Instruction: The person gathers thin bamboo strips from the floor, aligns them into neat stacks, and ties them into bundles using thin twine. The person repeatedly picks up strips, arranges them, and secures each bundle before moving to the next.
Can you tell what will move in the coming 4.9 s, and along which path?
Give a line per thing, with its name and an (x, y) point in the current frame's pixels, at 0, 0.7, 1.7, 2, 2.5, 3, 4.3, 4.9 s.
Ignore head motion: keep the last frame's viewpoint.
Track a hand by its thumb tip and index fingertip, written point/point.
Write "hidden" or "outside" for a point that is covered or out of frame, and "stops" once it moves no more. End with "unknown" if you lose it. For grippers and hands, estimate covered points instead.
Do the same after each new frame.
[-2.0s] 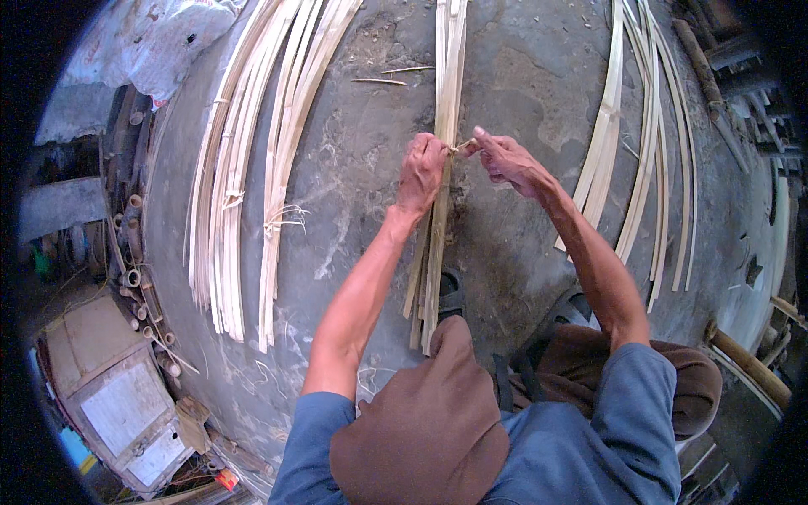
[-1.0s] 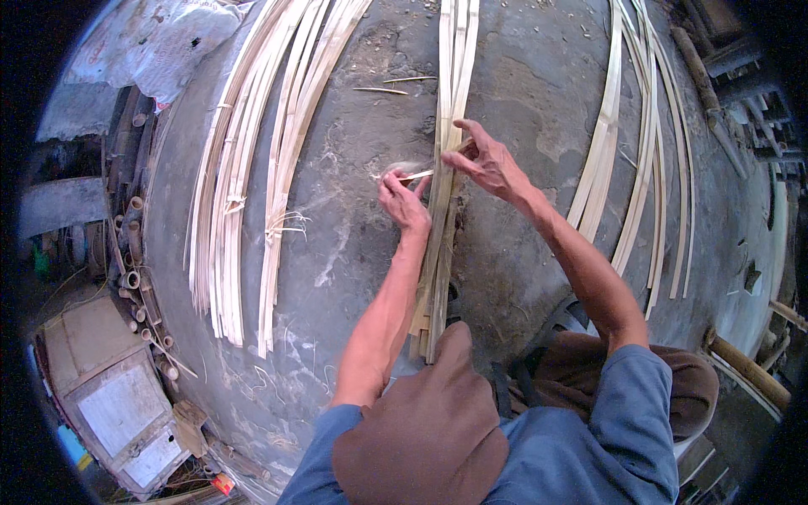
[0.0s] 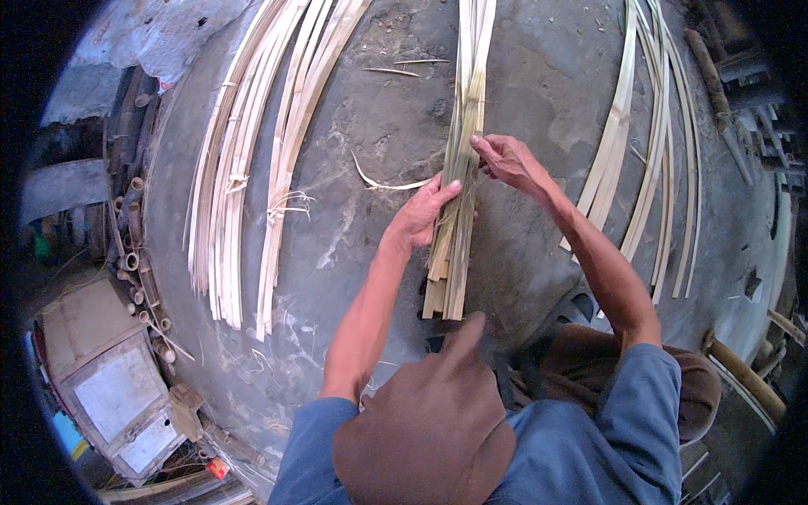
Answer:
bundle of greenish bamboo strips: (468, 114) (467, 112) (470, 101) (459, 108) (455, 106) (464, 84) (498, 13) (498, 13)
single long bamboo strip: hidden hidden hidden hidden (497, 110) (492, 106) (531, 57) (504, 55)
left hand: (458, 182)/(465, 174) (439, 148)/(473, 164) (457, 175)/(467, 179) (461, 173)/(455, 164) (433, 145)/(458, 147) (445, 166)/(446, 157) (409, 184)/(402, 168) (406, 199)/(396, 189)
right hand: (474, 141)/(478, 154) (494, 141)/(501, 147) (473, 181)/(482, 195) (520, 131)/(521, 151) (481, 203)/(483, 221) (454, 239)/(450, 232) (521, 161)/(533, 143) (491, 163)/(506, 139)

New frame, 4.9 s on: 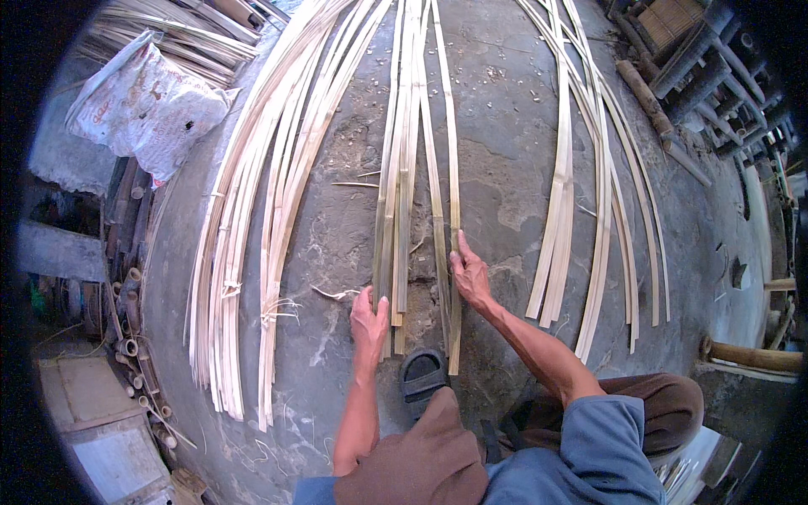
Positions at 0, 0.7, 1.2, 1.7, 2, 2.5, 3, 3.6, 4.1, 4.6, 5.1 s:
bundle of greenish bamboo strips: (404, 151) (404, 151) (404, 151) (404, 151) (404, 151) (404, 151) (404, 151) (404, 151) (390, 137) (390, 156) (343, 171)
single long bamboo strip: (452, 151) (447, 172) (447, 177) (439, 178) (441, 162) (432, 147) (389, 146) (366, 156) (366, 156) (373, 169) hidden
left hand: (382, 299)/(372, 290) (448, 327)/(452, 326) (449, 328)/(451, 327) (439, 334)/(443, 331) (439, 329)/(444, 333) (428, 321)/(428, 316) (379, 283)/(383, 286) (393, 284)/(373, 269) (395, 285)/(380, 268) (370, 275)/(353, 255) (406, 272)/(379, 255)
right hand: (454, 255)/(464, 230) (466, 244)/(467, 239) (440, 236)/(456, 238) (482, 208)/(488, 209) (435, 253)/(447, 258) (468, 232)/(476, 230) (444, 247)/(450, 236) (431, 252)/(436, 234) (412, 258)/(422, 243) (406, 268)/(424, 242) (416, 258)/(415, 251)

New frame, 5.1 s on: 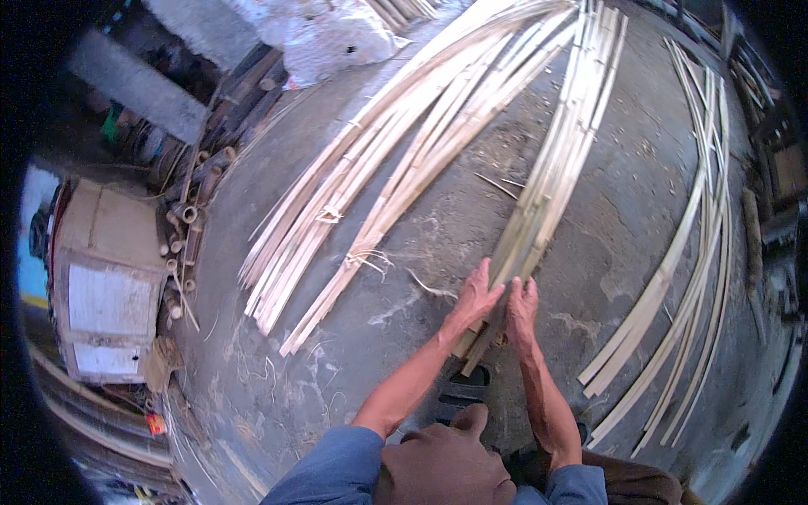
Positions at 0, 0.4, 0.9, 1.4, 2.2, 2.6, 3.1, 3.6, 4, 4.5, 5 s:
bundle of greenish bamboo strips: (550, 183) (556, 186) (556, 179) (534, 182) (510, 201) (564, 205) (583, 219) (585, 216) (602, 208) (572, 219) (581, 217)
thin bamboo twine: (429, 288) (429, 288) (429, 288) (429, 288) (429, 288) (423, 313) (418, 333) (361, 313) (364, 303) stops
left hand: (502, 286)/(485, 258) (516, 298)/(507, 282) (516, 309)/(505, 287) (498, 319)/(481, 298) (495, 321)/(472, 297) (479, 320)/(470, 308) (400, 349)/(401, 354) (416, 318)/(419, 311) (481, 332)/(481, 327) (480, 339)/(480, 339) (479, 343)/(479, 347)
right hand: (516, 278)/(517, 271) (525, 279)/(518, 274) (533, 278)/(523, 277) (507, 287)/(501, 286) (616, 266)/(614, 261) (492, 287)/(484, 294) (482, 284)/(478, 286) (483, 284)/(480, 283) (491, 293)/(487, 292) (517, 288)/(507, 292) (525, 279)/(517, 285)

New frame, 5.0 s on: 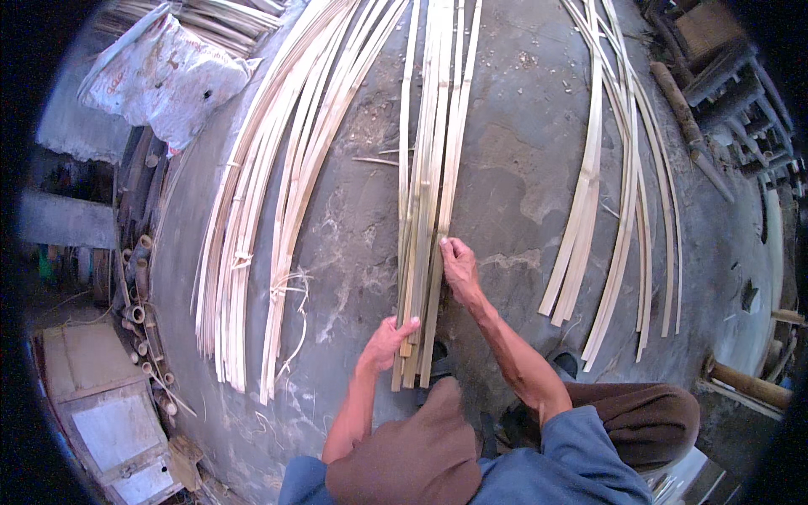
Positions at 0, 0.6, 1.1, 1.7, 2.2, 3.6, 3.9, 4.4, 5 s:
bundle of greenish bamboo strips: (432, 164) (438, 152) (414, 172) (410, 193) (417, 187) (425, 182) (423, 181) (421, 179) (419, 176)
left hand: (418, 321)/(424, 323) (427, 335)/(413, 322) (365, 433)/(363, 428) (375, 259)/(370, 254) (380, 179)/(377, 179) (401, 158)/(400, 163) (389, 140)/(389, 146) (269, 218)/(251, 232) (318, 388)/(300, 391)
right hand: (439, 239)/(436, 247) (410, 257)/(421, 249) (429, 257)/(431, 266) (398, 275)/(388, 257) (406, 286)/(393, 265) stops

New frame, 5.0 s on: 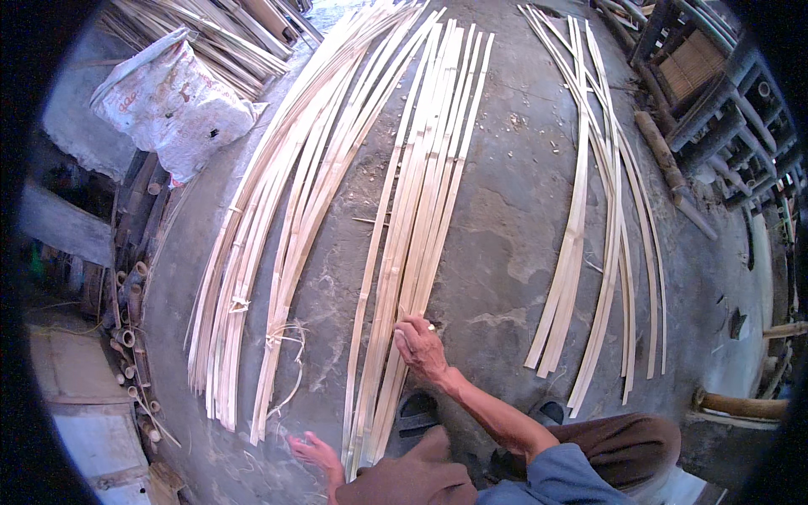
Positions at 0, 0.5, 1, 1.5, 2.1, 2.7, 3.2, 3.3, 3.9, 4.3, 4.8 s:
bundle of greenish bamboo strips: (415, 237) (416, 237) (416, 238) (421, 239) (428, 241) (426, 238) (424, 234) (423, 234) (438, 184) (443, 209) (438, 210)
left hand: (309, 432)/(290, 434) (376, 437)/(351, 433) (385, 439)/(365, 438) (393, 444)/(373, 439) (365, 407)/(349, 403) (362, 405)/(354, 400) (408, 422)/(370, 395) (412, 424)/(373, 393) (427, 378)/(382, 341) (405, 399)/(406, 379) (424, 403)/(418, 396)
right hand: (398, 335)/(399, 323) (405, 345)/(416, 342) (391, 347)/(397, 342) (391, 345)/(398, 339) (397, 334)/(391, 335) (398, 335)/(389, 335) (389, 337)/(387, 332) (387, 338)/(385, 333) (402, 269)/(400, 262) (428, 227)/(423, 229) (430, 224)/(423, 232)

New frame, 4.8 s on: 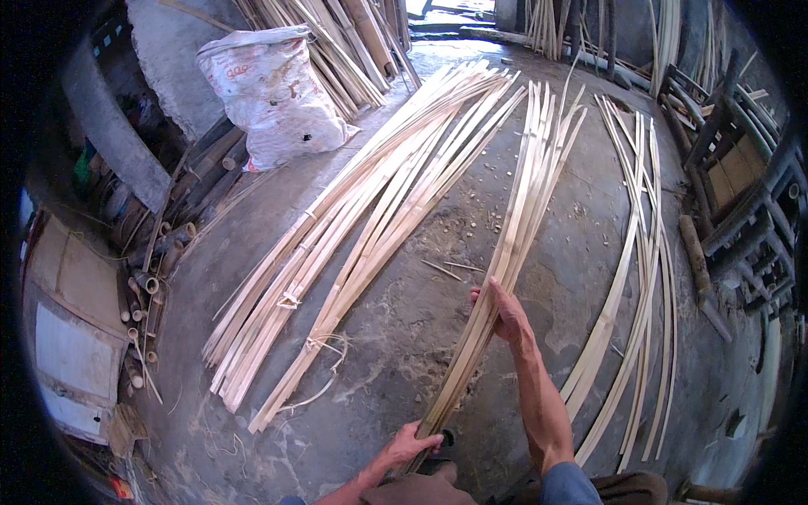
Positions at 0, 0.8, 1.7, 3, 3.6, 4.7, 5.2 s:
bundle of greenish bamboo strips: (504, 271) (511, 282) (516, 277) (524, 267) (526, 268) (516, 263) (536, 261)
left hand: (442, 437)/(436, 431) (477, 398)/(462, 390) (466, 404)/(469, 408) (486, 401)/(483, 395) (490, 395)/(489, 391) (483, 371)/(483, 370) (519, 322)/(517, 335)
right hand: (493, 282)/(483, 288) (489, 316)/(494, 316) (507, 312)/(510, 309) (501, 337)/(493, 341) (502, 336)/(495, 340) (499, 343)/(487, 345) (510, 351)/(498, 358)

